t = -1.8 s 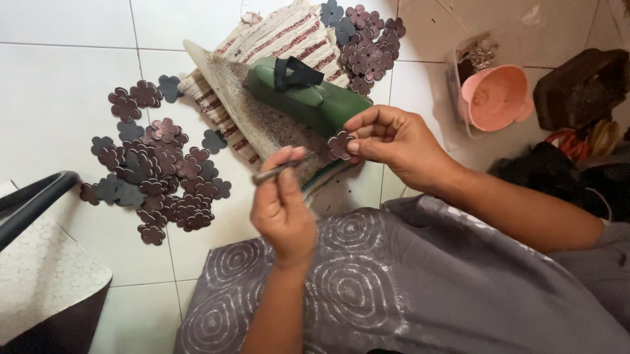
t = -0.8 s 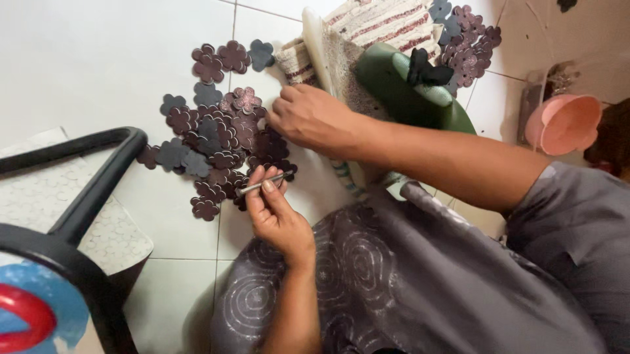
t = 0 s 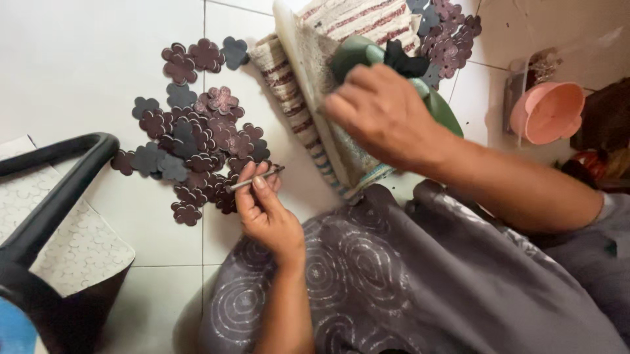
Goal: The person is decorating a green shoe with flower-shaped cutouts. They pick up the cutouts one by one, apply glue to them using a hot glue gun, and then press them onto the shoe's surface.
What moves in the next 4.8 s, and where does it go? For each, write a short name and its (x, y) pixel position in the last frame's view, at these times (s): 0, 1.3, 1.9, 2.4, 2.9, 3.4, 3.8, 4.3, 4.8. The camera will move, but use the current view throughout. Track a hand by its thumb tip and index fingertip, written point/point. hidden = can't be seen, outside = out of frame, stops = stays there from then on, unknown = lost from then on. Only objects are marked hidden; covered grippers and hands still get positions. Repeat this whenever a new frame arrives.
green shoe last with black strap: (404, 87) (394, 100) (394, 99) (471, 104) (390, 141) (619, 88) (410, 122) (420, 101) (388, 95)
thin metal hole punch: (256, 178) (316, 146) (333, 143) (344, 130) (346, 126) (347, 122) (349, 122) (350, 121) (347, 141)
left hand: (258, 180)/(251, 165) (326, 143)/(323, 131) (335, 144)/(336, 130) (342, 135)/(343, 122) (334, 140)/(337, 127) (344, 132)/(344, 115) (341, 131)/(338, 116) (339, 130)/(344, 114) (344, 144)/(350, 127)
right hand: (341, 115)/(336, 108) (408, 154)/(441, 86) (408, 159)/(441, 87) (458, 206)/(479, 132) (423, 196)/(440, 118) (470, 212)/(496, 146) (451, 204)/(465, 120) (435, 192)/(450, 98) (400, 147)/(428, 91)

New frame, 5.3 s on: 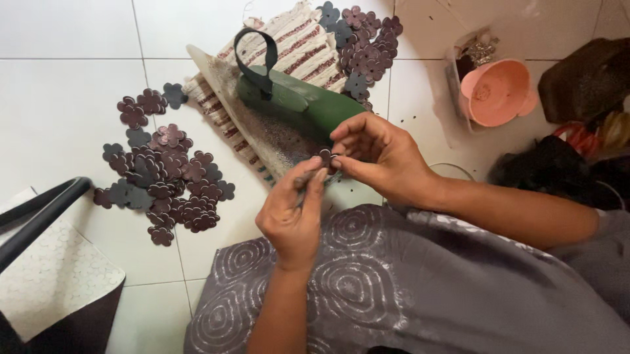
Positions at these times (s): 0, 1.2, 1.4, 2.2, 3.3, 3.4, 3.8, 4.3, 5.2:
green shoe last with black strap: (300, 106) (300, 106) (300, 106) (300, 106) (332, 103) (331, 103) (330, 104) (349, 89) (517, 73)
thin metal hole punch: (307, 176) (198, 212) (191, 215) (217, 195) (247, 158) (249, 158) (264, 149) (272, 140) (278, 131)
left hand: (320, 172)/(310, 160) (201, 208)/(187, 198) (191, 211)/(183, 201) (225, 192)/(206, 180) (260, 153)/(252, 140) (261, 152)/(254, 141) (271, 146)/(268, 139) (273, 144)/(269, 133) (277, 141)/(272, 130)
right hand: (339, 164)/(337, 139) (220, 181)/(208, 165) (208, 174)/(200, 154) (285, 148)/(280, 142) (351, 151)/(364, 86) (350, 152)/(364, 86) (353, 162)/(364, 88) (385, 186)/(381, 106) (382, 197)/(382, 129)

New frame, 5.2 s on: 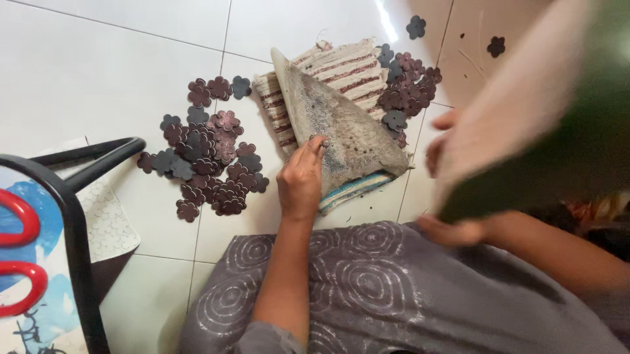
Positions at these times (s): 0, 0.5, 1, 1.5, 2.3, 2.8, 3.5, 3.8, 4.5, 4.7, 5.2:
green shoe last with black strap: (551, 128) (559, 153) (393, 92) (356, 126) (356, 126) (356, 126) (356, 126) (356, 126) (356, 126) (367, 132) (370, 133)
thin metal hole punch: (324, 143) (325, 143) (322, 145) (320, 176) (290, 185) (225, 205) (205, 194) (218, 187) (287, 168) (293, 160) (296, 154)
brown flower cutout: hidden hidden hidden (340, 157) (385, 163) hidden hidden hidden hidden hidden hidden
brown flower cutout: hidden hidden hidden hidden hidden hidden hidden (298, 139) (321, 144) stops
left hand: (320, 151)/(319, 140) (322, 151)/(320, 138) (320, 148)/(319, 141) (334, 166)/(329, 156) (310, 188)/(298, 169) (221, 203)/(219, 191) (200, 192)/(196, 181) (218, 186)/(209, 175) (291, 170)/(286, 157) (300, 160)/(296, 147) (304, 152)/(300, 141)
right hand: (413, 215)/(428, 153) (430, 243)/(418, 172) (392, 186)/(412, 106) (371, 172)/(384, 136) (402, 163)/(399, 148) (328, 167)/(322, 155) (263, 171)/(264, 163) (307, 138)/(310, 129) (362, 175)/(385, 122) (378, 177)/(397, 120) (379, 180)/(401, 126)

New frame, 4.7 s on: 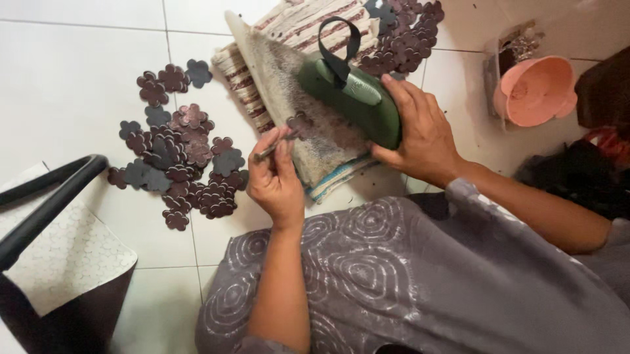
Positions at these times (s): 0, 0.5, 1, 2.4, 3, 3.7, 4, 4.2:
green shoe last with black strap: (354, 98) (357, 100) (358, 103) (615, 54) (591, 96) (343, 88) stops
thin metal hole punch: (274, 147) (275, 138) (291, 137) (307, 110) (309, 111) (294, 150) (341, 168) (334, 162)
brown flower cutout: (299, 124) (299, 124) (299, 124) hidden hidden (314, 131) (360, 146) (364, 147)
left hand: (281, 145)/(274, 131) (285, 135)/(278, 122) (299, 131)/(294, 122) (304, 120)/(299, 106) (305, 121)/(301, 107) (306, 141)/(299, 131) (357, 159)/(350, 148) (345, 162)/(345, 145)
right hand: (374, 147)/(388, 78) (376, 151)/(394, 85) (381, 162)/(389, 85) (417, 201)/(426, 91) (398, 199)/(402, 93) (361, 147)/(375, 83) (369, 149)/(367, 117) (378, 147)/(375, 117)

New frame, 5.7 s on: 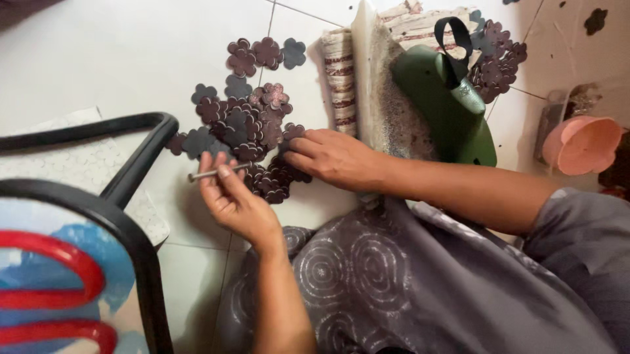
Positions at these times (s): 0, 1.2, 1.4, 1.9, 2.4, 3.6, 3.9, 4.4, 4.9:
green shoe last with black strap: (445, 106) (429, 102) (437, 112) (437, 112) (451, 111) (435, 140) outside (431, 99) (448, 121)
thin metal hole punch: (220, 171) (337, 153) (346, 150) (352, 146) (383, 137) (391, 123) (393, 120) (371, 135) (429, 181)
brown flower cutout: hidden (394, 132) (394, 132) (394, 132) (394, 132) (394, 132) (394, 132) (394, 132) (451, 166)
left hand: (223, 171)/(206, 156) (343, 154)/(337, 142) (354, 148)/(350, 137) (362, 143)/(360, 133) (382, 138)/(386, 130) (380, 133)/(384, 114) (386, 130)/(389, 113) (378, 134)/(376, 127) (442, 178)/(443, 166)
right hand: (311, 168)/(289, 154) (423, 150)/(473, 88) (435, 164)/(475, 105) (434, 166)/(475, 108) (451, 181)/(489, 107) (460, 211)/(480, 130) (527, 229)/(580, 146) (433, 167)/(470, 88) (444, 176)/(451, 143)

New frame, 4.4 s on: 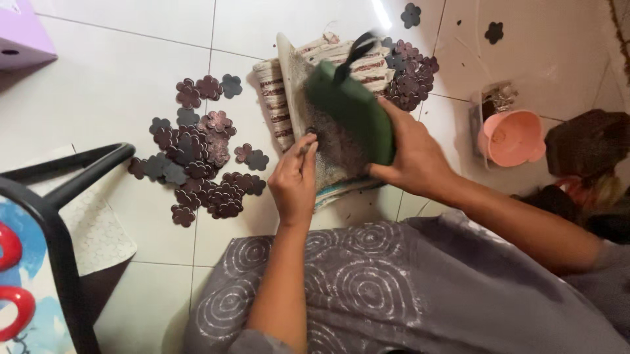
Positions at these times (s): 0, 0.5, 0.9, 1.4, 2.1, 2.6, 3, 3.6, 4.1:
green shoe last with black strap: (354, 110) (357, 128) stops
thin metal hole punch: (306, 147) (346, 177) (316, 180) (261, 216) (238, 182) (265, 178) (270, 176) (278, 189) (264, 187)
brown flower cutout: (311, 134) (368, 163) (373, 168) hidden hidden hidden hidden hidden hidden
dark gray flower cutout: (494, 32) (494, 32) (494, 32) (494, 32) (481, 44) (451, 59) (423, 72) stops
gray flower cutout: hidden hidden hidden (398, 129) (398, 129) (401, 132) (404, 133) (407, 136) (413, 119)
worn triangular punching board: (320, 123) (320, 123) (320, 123) (320, 123) (320, 123) (320, 123) (320, 123) (310, 152) (312, 165)
folded striped cloth: (330, 59) (330, 59) (330, 59) (330, 59) (330, 59) (330, 59) (330, 59) (344, 86) (338, 86)
left hand: (312, 145)/(309, 139) (358, 173)/(355, 163) (326, 177)/(327, 166) (260, 216)/(268, 203) (250, 170)/(242, 163) (282, 172)/(273, 174) (288, 177)/(275, 175) (287, 194)/(279, 191) (273, 187)/(266, 187)
right hand: (371, 171)/(384, 97) (371, 175)/(372, 145) (386, 169)/(381, 144) (456, 72)/(463, 44) (450, 50)/(462, 30) (398, 123)/(391, 102) (406, 137)/(397, 121) (400, 152)/(402, 142) (416, 128)/(416, 110)

